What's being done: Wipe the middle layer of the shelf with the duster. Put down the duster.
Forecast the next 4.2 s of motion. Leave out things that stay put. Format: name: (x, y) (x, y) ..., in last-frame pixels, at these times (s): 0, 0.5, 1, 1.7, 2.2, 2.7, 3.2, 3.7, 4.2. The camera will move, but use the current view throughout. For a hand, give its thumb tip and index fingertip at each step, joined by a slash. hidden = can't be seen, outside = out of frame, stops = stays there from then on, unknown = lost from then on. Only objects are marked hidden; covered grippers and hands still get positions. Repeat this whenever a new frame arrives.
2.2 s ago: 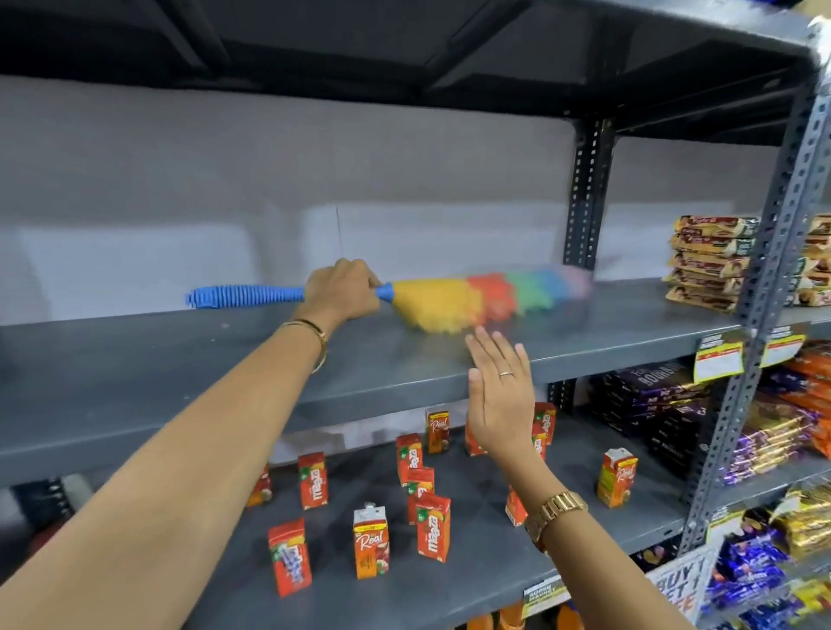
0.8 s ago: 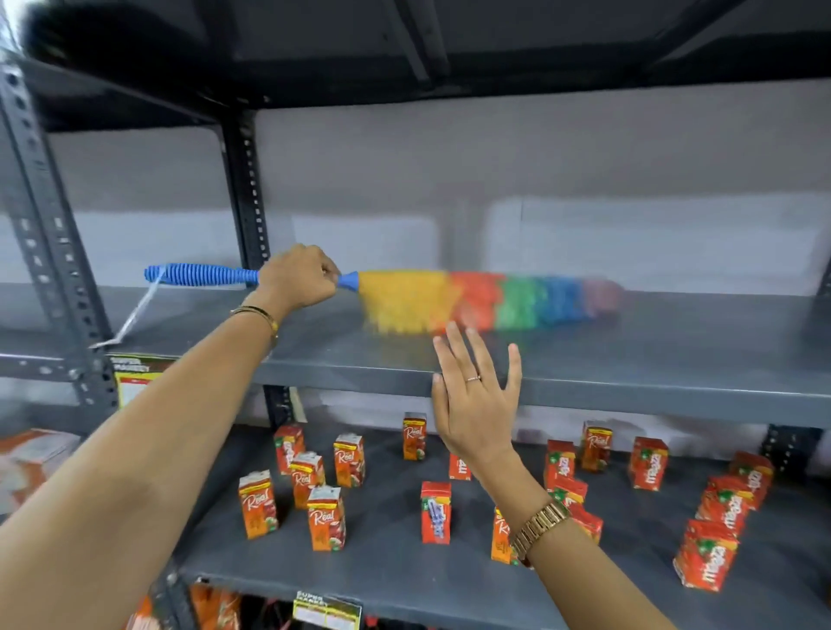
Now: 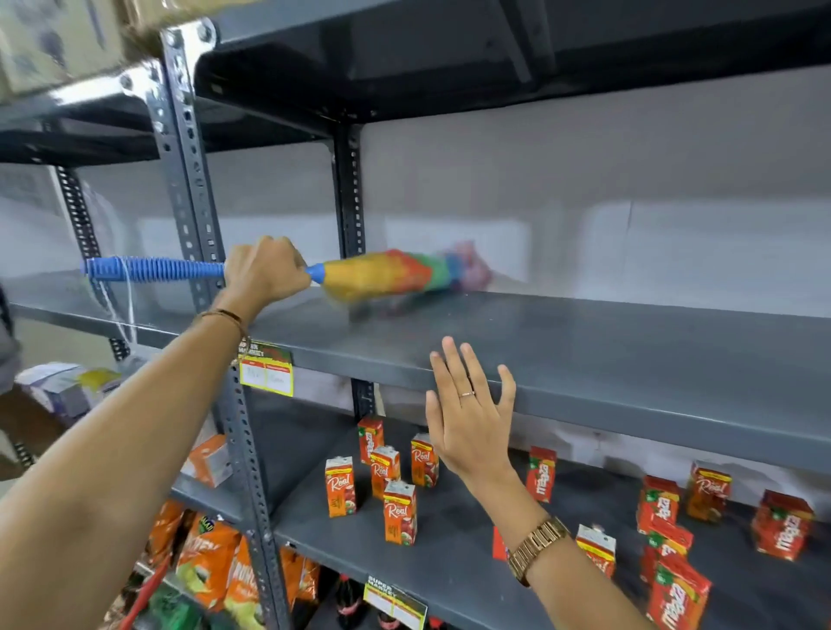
rainbow duster with blue handle: (345, 277) (283, 301) (348, 282) (531, 314) (667, 299) outside outside outside outside
left hand: (290, 273)/(303, 273) (210, 281)/(213, 293) (282, 260)/(299, 260) (456, 274)/(474, 274) (587, 283)/(597, 296) (716, 309)/(731, 315) outside outside outside
right hand: (436, 385)/(441, 349) (432, 385)/(439, 350) (441, 390)/(447, 351) (495, 392)/(507, 349) (644, 414)/(655, 373) outside outside unknown

